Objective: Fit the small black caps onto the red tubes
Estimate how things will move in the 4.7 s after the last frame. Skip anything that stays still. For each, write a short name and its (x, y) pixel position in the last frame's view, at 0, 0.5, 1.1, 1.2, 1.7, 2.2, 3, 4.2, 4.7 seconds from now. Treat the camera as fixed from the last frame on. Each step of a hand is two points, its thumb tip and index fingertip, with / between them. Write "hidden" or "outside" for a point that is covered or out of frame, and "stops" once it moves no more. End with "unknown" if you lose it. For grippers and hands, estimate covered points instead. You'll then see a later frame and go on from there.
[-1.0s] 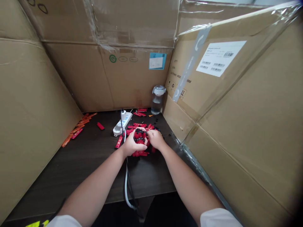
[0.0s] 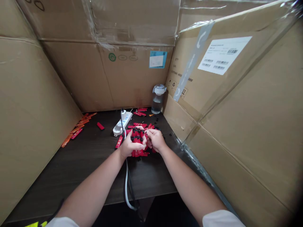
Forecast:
bunch of red tubes: (137, 140) (138, 140) (140, 141) (143, 145) (148, 158) (149, 159) (147, 155) (140, 134) (138, 135)
left hand: (144, 147)/(144, 132) (146, 150)/(144, 133) (147, 154)/(147, 137) (147, 156)/(150, 140) (146, 163)/(158, 157) (148, 163)/(158, 157) (149, 160)/(157, 151) (143, 140)/(144, 128) (148, 139)/(141, 127)

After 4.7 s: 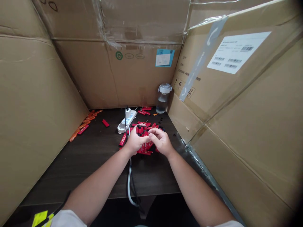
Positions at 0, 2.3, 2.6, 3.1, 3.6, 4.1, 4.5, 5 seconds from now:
bunch of red tubes: (142, 134) (135, 131) (136, 134) (135, 139) (138, 139) (139, 138) (139, 138) (145, 139)
single red tube: hidden (158, 214) outside (149, 136) (150, 135) (148, 137) (149, 132) hidden
left hand: (152, 138)/(145, 126) (144, 132)/(137, 122) (147, 133)/(140, 123) (144, 135)/(141, 128) (147, 137)/(145, 129) (149, 140)/(143, 127) (148, 139)/(142, 127) (151, 145)/(150, 132)
right hand: (149, 135)/(148, 134) (152, 205)/(155, 209) (181, 226)/outside (146, 139)/(149, 140) (147, 137)/(150, 129) (148, 134)/(147, 130) (151, 133)/(150, 129) (152, 133)/(149, 130)

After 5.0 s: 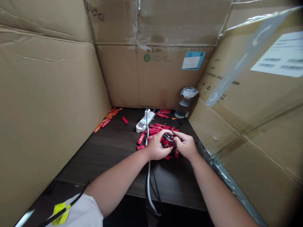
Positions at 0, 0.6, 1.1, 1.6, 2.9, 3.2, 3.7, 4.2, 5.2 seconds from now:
bunch of red tubes: (167, 141) (169, 143) (170, 144) (164, 139) (157, 139) (154, 137) stops
left hand: (173, 148)/(174, 135) (174, 152)/(174, 136) (170, 150)/(177, 138) (171, 147)/(170, 132) (162, 135)/(161, 126) (158, 132)/(159, 125) (157, 133)/(158, 129) (157, 133)/(158, 131) (157, 133)/(157, 127)
right hand: (174, 136)/(169, 132) (175, 138)/(172, 142) (171, 135)/(172, 142) (170, 135)/(172, 142) (174, 127)/(174, 134) (164, 110)/(161, 111) (158, 113)/(157, 113) (162, 112)/(161, 111) (163, 117)/(159, 110)

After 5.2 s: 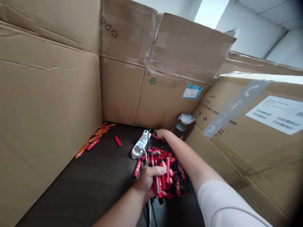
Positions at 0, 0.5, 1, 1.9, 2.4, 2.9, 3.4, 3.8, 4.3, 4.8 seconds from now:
bunch of red tubes: (160, 174) (160, 175) (160, 176) (161, 177) (162, 177) (159, 171) (165, 176) (172, 183) (179, 196) (183, 203)
left hand: (164, 170)/(163, 159) (165, 172)/(163, 162) (166, 173)/(164, 160) (166, 174)/(166, 164) (167, 175)/(166, 165) (163, 169)/(161, 159) (175, 183)/(168, 161) (174, 188)/(180, 176) (174, 193)/(189, 192) (179, 198)/(193, 202)
right hand: (159, 138)/(154, 129) (155, 140)/(154, 131) (159, 140)/(154, 130) (153, 131)/(151, 131) (152, 131)/(151, 131) (170, 158)/(170, 158) (178, 165)/(172, 162) (177, 173)/(176, 171) (180, 177)/(180, 176) (185, 183)/(185, 184)

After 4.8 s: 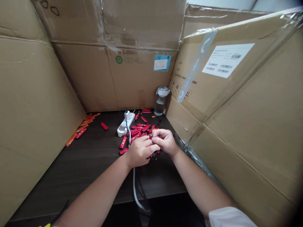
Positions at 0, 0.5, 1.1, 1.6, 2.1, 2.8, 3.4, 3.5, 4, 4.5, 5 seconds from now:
bunch of red tubes: (152, 153) (152, 152) (152, 132) (149, 126) (144, 138) (140, 138) (148, 145) (149, 146) (149, 150) (150, 149) (149, 146)
left hand: (151, 151)/(159, 150) (150, 149)/(159, 147) (148, 136)/(156, 129) (150, 131)/(153, 122) (152, 140)/(145, 129) (149, 142)/(144, 130) (152, 155)/(153, 141) (152, 156)/(153, 142) (151, 162)/(154, 152) (149, 159)/(152, 152) (150, 155)/(154, 146)
right hand: (152, 139)/(154, 140) (152, 136)/(155, 138) (160, 125)/(159, 127) (159, 126)/(159, 128) (149, 134)/(147, 135) (151, 130)/(149, 133) (153, 131)/(154, 138) (154, 133)/(155, 138) (153, 137)/(155, 143) (152, 136)/(156, 141) (153, 132)/(154, 139)

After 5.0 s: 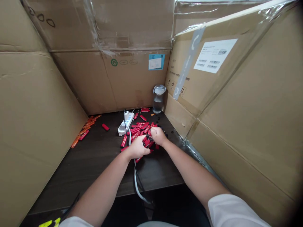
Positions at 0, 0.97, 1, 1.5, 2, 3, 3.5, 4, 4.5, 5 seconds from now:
bunch of red tubes: (148, 143) (145, 140) (146, 141) (149, 143) (149, 144) (151, 129) (138, 134) (138, 133) (141, 134) (144, 136)
left hand: (149, 151)/(153, 142) (149, 148)/(150, 138) (149, 148)/(150, 138) (147, 148)/(153, 138) (147, 150)/(153, 143) (148, 135)/(149, 132) (146, 127)/(141, 127) (145, 129)/(142, 128) (149, 135)/(145, 131) (150, 139)/(149, 134)
right hand: (151, 130)/(153, 136) (151, 128)/(155, 133) (151, 127)/(154, 132) (147, 132)/(148, 133) (148, 132)/(151, 133) (156, 123)/(158, 124) (142, 139)/(142, 133) (146, 131)/(149, 129) (149, 129)/(149, 133) (152, 132)/(153, 138)

